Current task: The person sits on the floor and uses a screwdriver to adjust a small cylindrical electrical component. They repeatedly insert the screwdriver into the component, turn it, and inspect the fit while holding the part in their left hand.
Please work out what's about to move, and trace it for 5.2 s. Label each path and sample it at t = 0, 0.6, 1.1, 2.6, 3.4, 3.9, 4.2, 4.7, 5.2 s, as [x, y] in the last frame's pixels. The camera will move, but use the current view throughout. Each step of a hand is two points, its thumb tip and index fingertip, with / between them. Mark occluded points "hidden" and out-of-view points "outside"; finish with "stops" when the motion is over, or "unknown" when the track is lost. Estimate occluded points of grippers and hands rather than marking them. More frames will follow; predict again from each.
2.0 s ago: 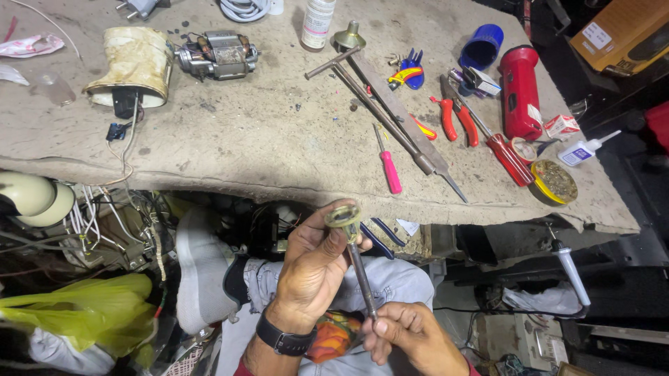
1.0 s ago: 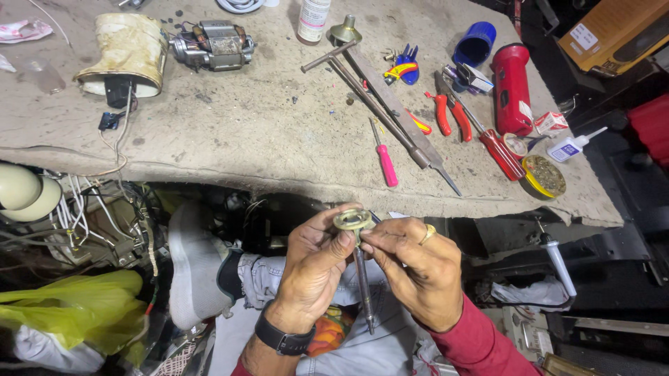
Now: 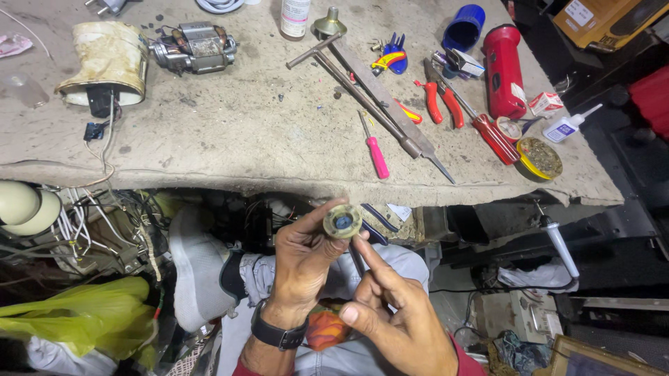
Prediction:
metal shaft with round plastic coupling head: [352, 249] [357, 248] [340, 263] [342, 284] [345, 300] [341, 312] [333, 288] stops
left hand: [346, 240]/[344, 201] [357, 246]/[356, 212] [326, 222]/[345, 197] [350, 244]/[369, 233] [352, 251]/[366, 244] [338, 272]/[346, 244] [310, 248]/[317, 230] [302, 248]/[309, 230] [308, 254]/[312, 237]
right hand: [347, 314]/[360, 239] [345, 308]/[362, 241] [377, 274]/[382, 241] [391, 268]/[362, 255] [390, 277]/[366, 263] [394, 275]/[385, 259] [357, 345]/[338, 360] [348, 350]/[343, 361] [349, 350]/[348, 368]

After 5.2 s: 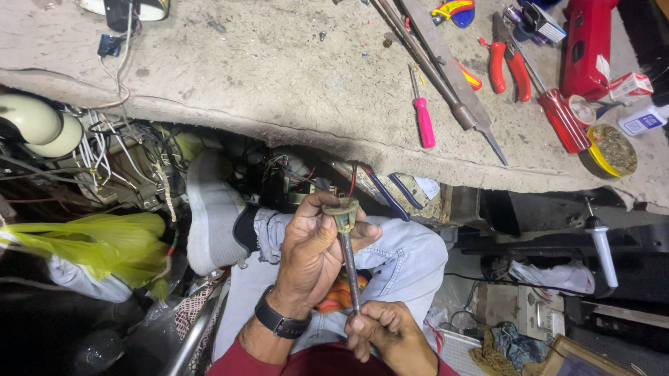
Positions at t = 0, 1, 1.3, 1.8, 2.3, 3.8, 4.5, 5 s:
metal shaft with round plastic coupling head: [348, 254] [358, 251] [357, 256] [357, 268] [359, 259] [354, 265] [351, 268] [345, 273]
left hand: [329, 218]/[336, 201] [348, 223]/[350, 189] [348, 231]/[355, 206] [353, 236]/[356, 212] [339, 232]/[350, 205] [339, 240]/[343, 204] [335, 237]/[342, 208] [323, 240]/[336, 218]
right hand: [355, 318]/[351, 335] [370, 307]/[353, 315] [358, 311]/[342, 314] [358, 321]/[347, 327] [367, 318]/[351, 320] [364, 318]/[352, 335] [374, 327]/[356, 343] [363, 337]/[355, 348]

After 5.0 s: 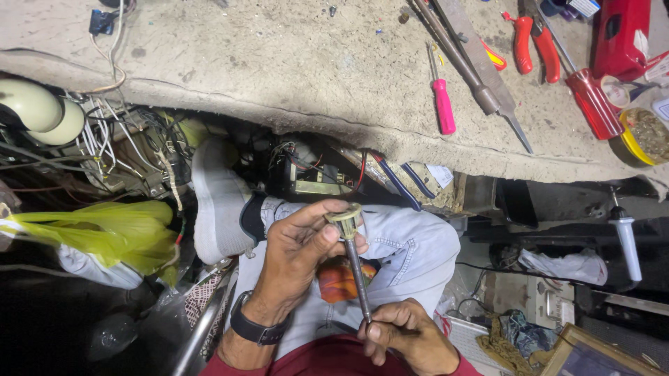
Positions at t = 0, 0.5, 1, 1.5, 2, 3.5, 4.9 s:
metal shaft with round plastic coupling head: [354, 263] [348, 262] [361, 258] [360, 260] [358, 260] [352, 257] [361, 246]
left hand: [333, 230]/[346, 207] [326, 224]/[339, 204] [344, 226]/[352, 205] [338, 226]/[346, 206] [337, 225]/[347, 206] [322, 224]/[329, 208] [337, 219]/[341, 198]
right hand: [372, 327]/[364, 337] [363, 328]/[361, 337] [377, 314]/[368, 329] [373, 320]/[372, 328] [366, 321]/[366, 323] [380, 311]/[369, 322] [382, 297]/[375, 300]

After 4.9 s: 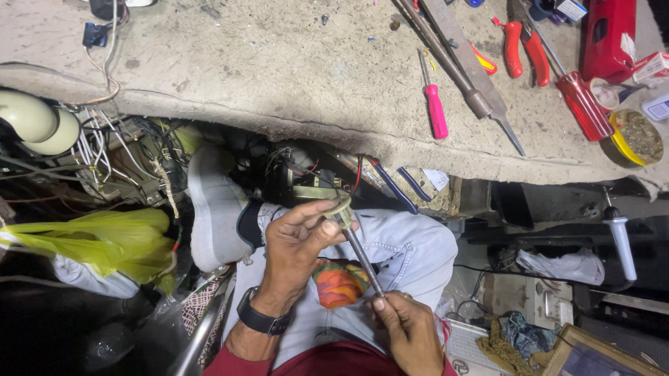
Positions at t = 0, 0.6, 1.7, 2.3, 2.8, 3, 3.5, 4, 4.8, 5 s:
metal shaft with round plastic coupling head: [359, 251] [354, 253] [378, 265] [372, 258] [335, 243] [340, 240] [341, 238] [317, 276] [339, 237] [331, 256]
left hand: [334, 224]/[337, 203] [334, 232]/[336, 201] [367, 275]/[359, 237] [360, 266]/[345, 240] [307, 222]/[297, 202] [311, 222]/[300, 201] [321, 224]/[307, 183] [316, 233]/[328, 211] [333, 226]/[344, 214] [330, 239]/[339, 224]
right hand: [380, 302]/[374, 304] [373, 301]/[355, 304] [370, 274]/[362, 260] [364, 265]/[360, 252] [359, 294]/[352, 281] [371, 283]/[371, 269] [370, 289]/[364, 277] [374, 281]/[374, 259] [347, 227]/[339, 236] [348, 240]/[340, 246]

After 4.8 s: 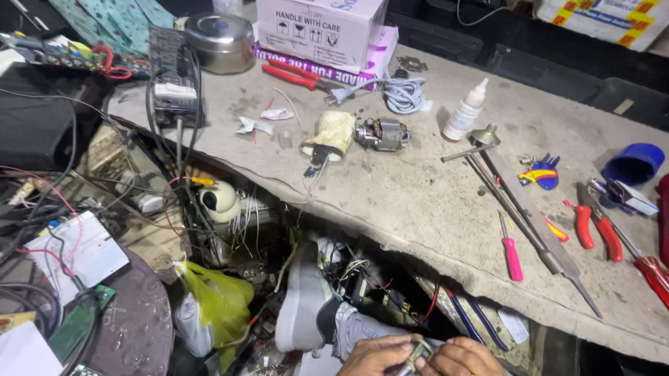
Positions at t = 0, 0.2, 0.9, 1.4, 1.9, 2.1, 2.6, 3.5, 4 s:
metal shaft with round plastic coupling head: [410, 361] outside outside outside outside outside outside stops
left hand: [405, 349]/[416, 341] [401, 359]/[412, 348] [403, 360]/[423, 356] outside/[421, 367] outside outside outside outside/[412, 352] outside
right hand: [420, 352]/[413, 358] [421, 365]/[413, 366] outside/[436, 374] outside/[439, 375] outside outside outside outside/[449, 366] outside

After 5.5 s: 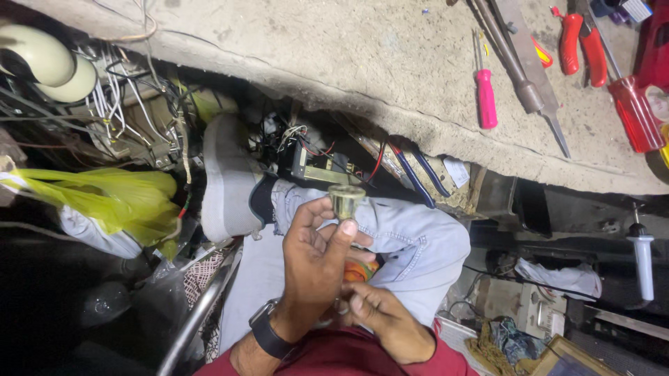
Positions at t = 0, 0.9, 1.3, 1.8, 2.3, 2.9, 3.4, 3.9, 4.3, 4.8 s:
metal shaft with round plastic coupling head: [344, 235] [347, 255] [351, 258] [352, 255] [352, 267] [351, 308] [350, 317] [357, 282] [358, 289] [360, 275]
left hand: [349, 225]/[341, 203] [351, 229]/[339, 190] [353, 231]/[339, 200] [353, 232]/[338, 203] [360, 243]/[348, 206] [370, 284]/[368, 236] [372, 293]/[373, 245] [374, 290]/[372, 238] [371, 296]/[374, 245] [374, 285]/[372, 234]
right hand: [356, 297]/[332, 302] [357, 309]/[351, 322] [367, 302]/[357, 313] [371, 305]/[365, 310] [362, 303]/[377, 255] [385, 306]/[371, 262] [392, 317]/[375, 280] [391, 312]/[375, 279] [377, 309]/[381, 285] [409, 314]/[415, 273]

